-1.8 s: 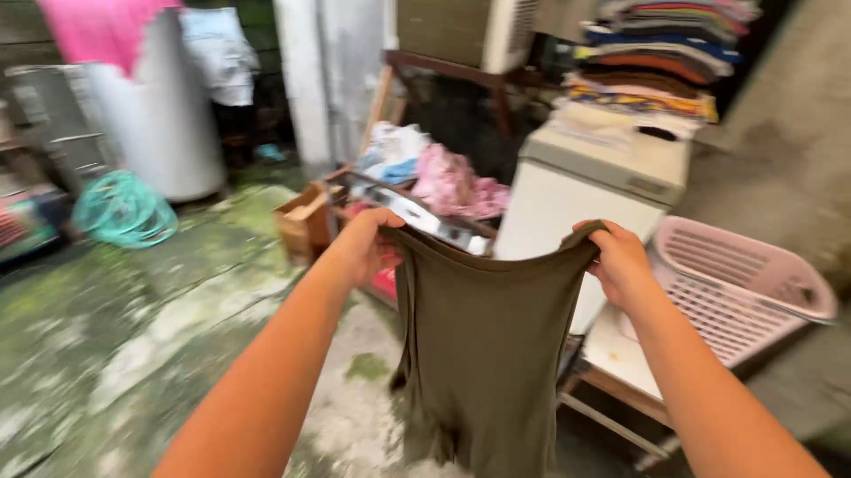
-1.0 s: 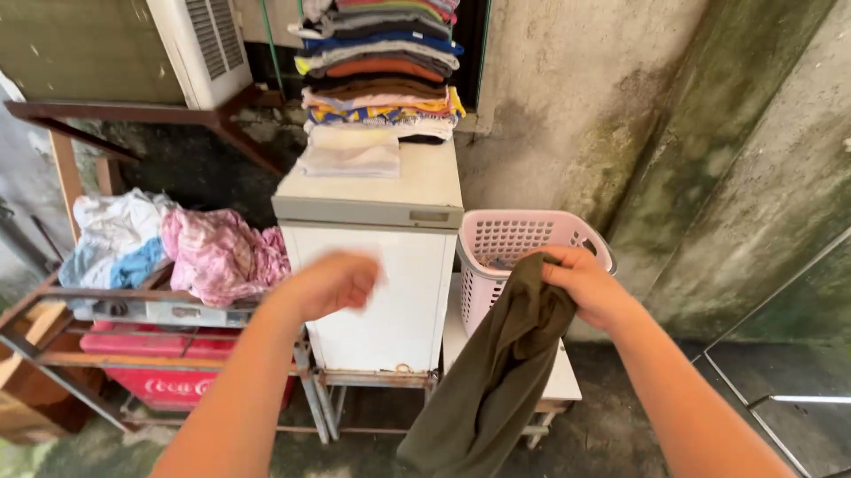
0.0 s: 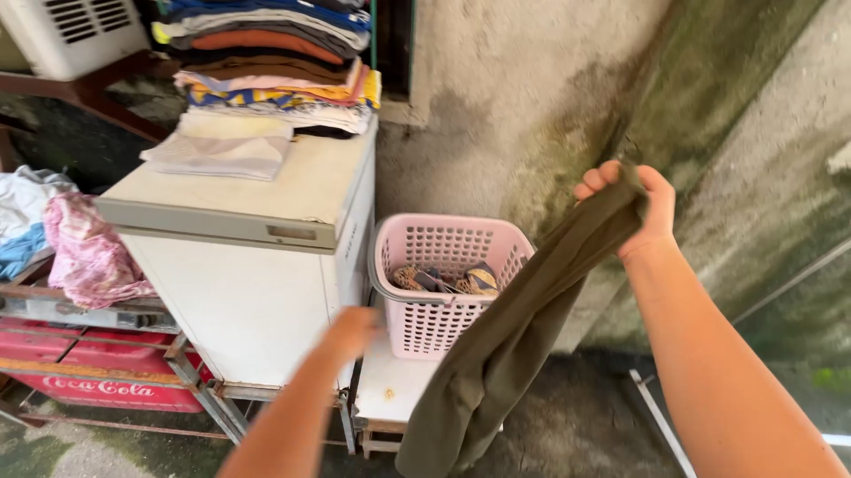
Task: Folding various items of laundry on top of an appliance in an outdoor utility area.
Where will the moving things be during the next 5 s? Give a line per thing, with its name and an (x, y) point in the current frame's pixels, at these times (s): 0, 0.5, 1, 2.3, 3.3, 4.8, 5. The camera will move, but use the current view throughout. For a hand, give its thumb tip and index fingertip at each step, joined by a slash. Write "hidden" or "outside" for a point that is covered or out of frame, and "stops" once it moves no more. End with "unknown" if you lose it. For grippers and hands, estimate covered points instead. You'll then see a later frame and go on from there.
olive green shirt: (512, 332) (482, 340) (426, 320) (388, 361) (308, 371) (401, 358) (435, 331)
left hand: (376, 335)/(371, 331) (467, 283)/(460, 268) (331, 207)/(335, 212) (398, 316)/(387, 292) (286, 308)/(298, 308) (410, 315)/(413, 296) (382, 423)/(373, 384)
right hand: (616, 175)/(609, 186) (474, 248)/(466, 234) (529, 252)/(525, 244) (392, 288)/(389, 293) (371, 302)/(358, 298) (445, 158)/(437, 160) (511, 93)/(503, 94)

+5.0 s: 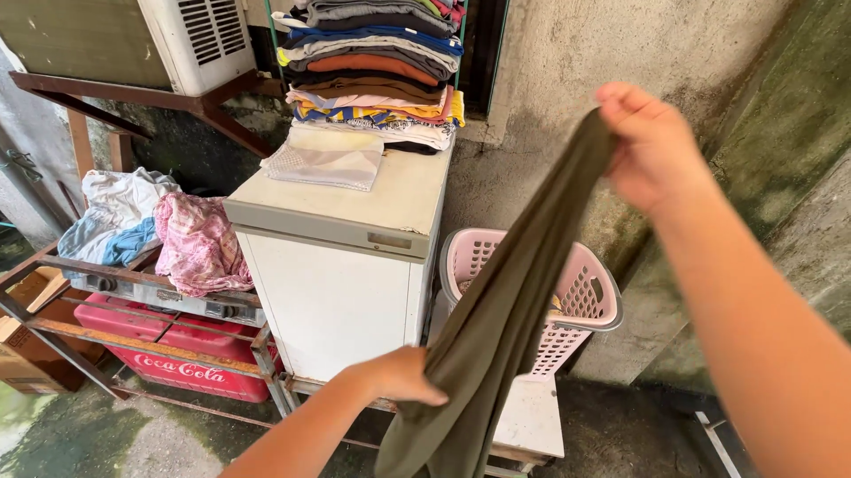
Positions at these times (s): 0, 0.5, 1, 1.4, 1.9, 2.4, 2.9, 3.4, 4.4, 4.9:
olive green shirt: (503, 319) (463, 347) (427, 297) (444, 302) (434, 317) (386, 319) (438, 307) (458, 326) (504, 350) (400, 343)
left hand: (440, 402)/(430, 367) (282, 268)/(272, 271) (298, 185)/(301, 208) (244, 233)/(244, 213) (217, 197)/(223, 201) (204, 195)/(202, 196) (456, 183)/(467, 175) (478, 254)/(477, 224) (388, 288)/(407, 273) (316, 301)/(313, 275)
right hand: (604, 100)/(596, 100) (630, 279)/(642, 264) (630, 265)/(646, 266) (640, 255)/(657, 244) (637, 220)/(638, 215) (579, 215)/(577, 216) (474, 181)/(466, 174) (504, 212)/(489, 206) (660, 252)/(654, 233) (519, 277)/(508, 274)

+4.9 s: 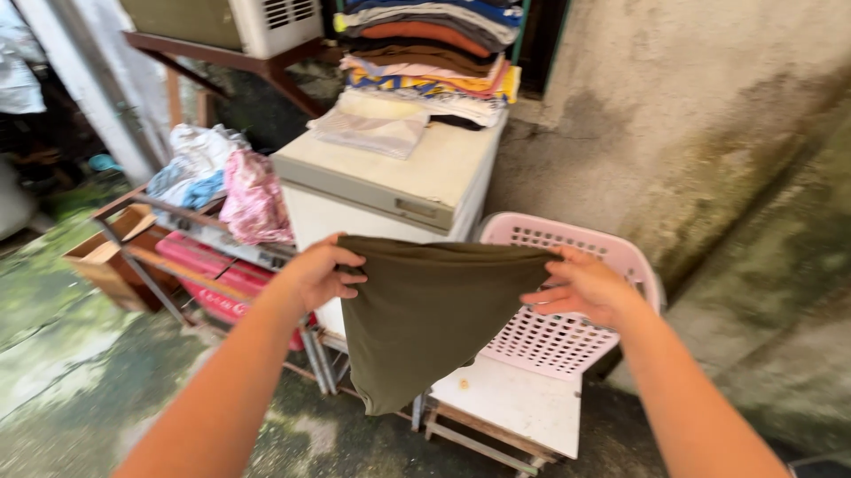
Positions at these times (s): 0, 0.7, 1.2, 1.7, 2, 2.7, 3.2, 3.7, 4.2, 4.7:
olive green shirt: (428, 308) (390, 367) (361, 283) (368, 215) (375, 163) (411, 161) (455, 91) (465, 41) outside (430, 139)
left hand: (359, 260)/(359, 238) (276, 282)/(330, 289) (291, 197)/(324, 212) (222, 137)/(304, 148) (237, 72)/(282, 76) outside outside outside outside (369, 161)/(380, 160)
right hand: (550, 263)/(540, 258) (446, 273)/(417, 284) (431, 217)/(418, 218) (449, 100)/(436, 83) (476, 73)/(476, 57) (527, 10)/outside (541, 6)/outside outside outside (485, 181)/(485, 177)

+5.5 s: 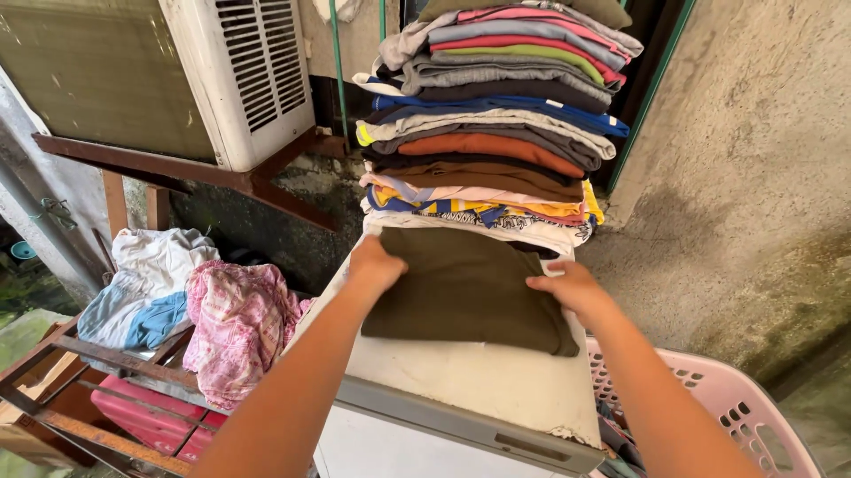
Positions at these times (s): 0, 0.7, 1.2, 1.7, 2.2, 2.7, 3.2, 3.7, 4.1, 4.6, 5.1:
olive green shirt: (465, 289) (456, 289) (436, 129) outside outside outside hidden hidden hidden hidden hidden
colorful leopard and flower print cloth: (614, 438) (614, 438) (614, 438) (614, 438) (614, 438) (614, 438) (614, 438) (614, 438) outside outside outside
left hand: (404, 264)/(381, 241) (403, 257)/(371, 245) (355, 170)/(440, 198) outside outside outside (699, 300)/(693, 293) (668, 466)/(662, 467) (639, 466)/(637, 469) outside/(713, 465) outside/(827, 448)
right hand: (532, 278)/(546, 263) (514, 252)/(505, 232) (464, 42)/(449, 38) outside outside (661, 10)/outside (718, 298)/(723, 272) outside outside outside/(748, 460) outside

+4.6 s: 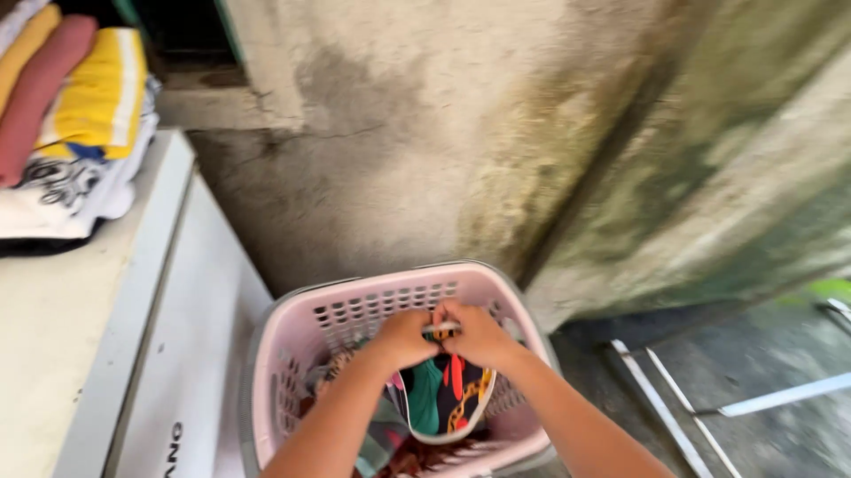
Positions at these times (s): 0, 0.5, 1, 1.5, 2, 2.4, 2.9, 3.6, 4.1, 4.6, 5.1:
colorful leopard and flower print cloth: (432, 392) (513, 402) (545, 375) (461, 350) (448, 390) (386, 384) (359, 387) (371, 394) (387, 387) (383, 380) (490, 370)
left hand: (434, 347)/(436, 327) (512, 295)/(496, 291) (505, 279)/(489, 269) (408, 268)/(403, 257) (307, 338)/(326, 328) (247, 372)/(259, 355) (270, 362)/(332, 339) (340, 394)/(356, 389) (299, 324)/(349, 302) (308, 342)/(335, 341) (451, 319)/(475, 294)
right hand: (445, 343)/(442, 323) (531, 301)/(535, 297) (572, 304)/(583, 310) (528, 286)/(517, 290) (488, 321)/(478, 306) (450, 287)/(426, 301) (395, 296)/(379, 302) (412, 268)/(348, 296) (431, 344)/(410, 346) (432, 356)/(403, 364) (525, 278)/(495, 275)

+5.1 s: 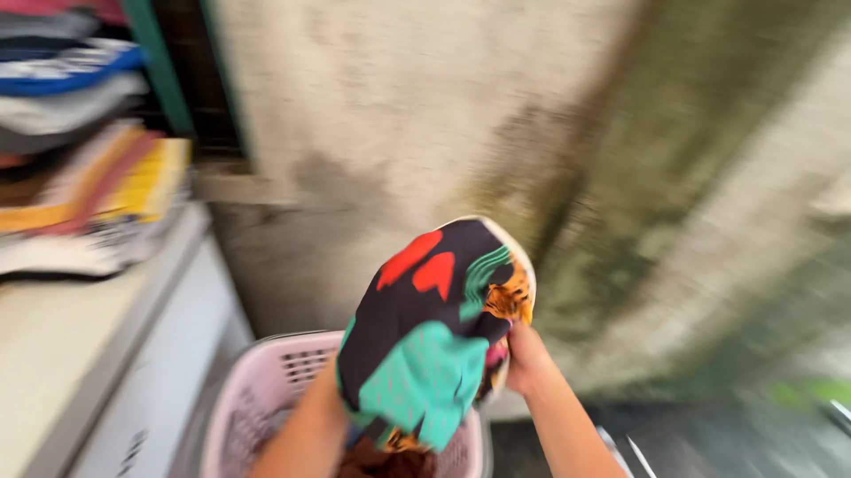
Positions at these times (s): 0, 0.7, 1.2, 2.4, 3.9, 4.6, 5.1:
colorful leopard and flower print cloth: (432, 332) (597, 404) (584, 390) (385, 464) outside (345, 450) (364, 439)
left hand: (421, 320)/(442, 307) (498, 329)/(509, 327) (489, 335)/(487, 312) (225, 378)/(246, 352) (438, 355)/(425, 343) (349, 274)/(334, 257) (327, 236)/(316, 216)
right hand: (493, 315)/(471, 313) outside outside (582, 411)/(555, 381) (438, 336)/(421, 309) (362, 267)/(350, 252) (369, 315)/(368, 297)

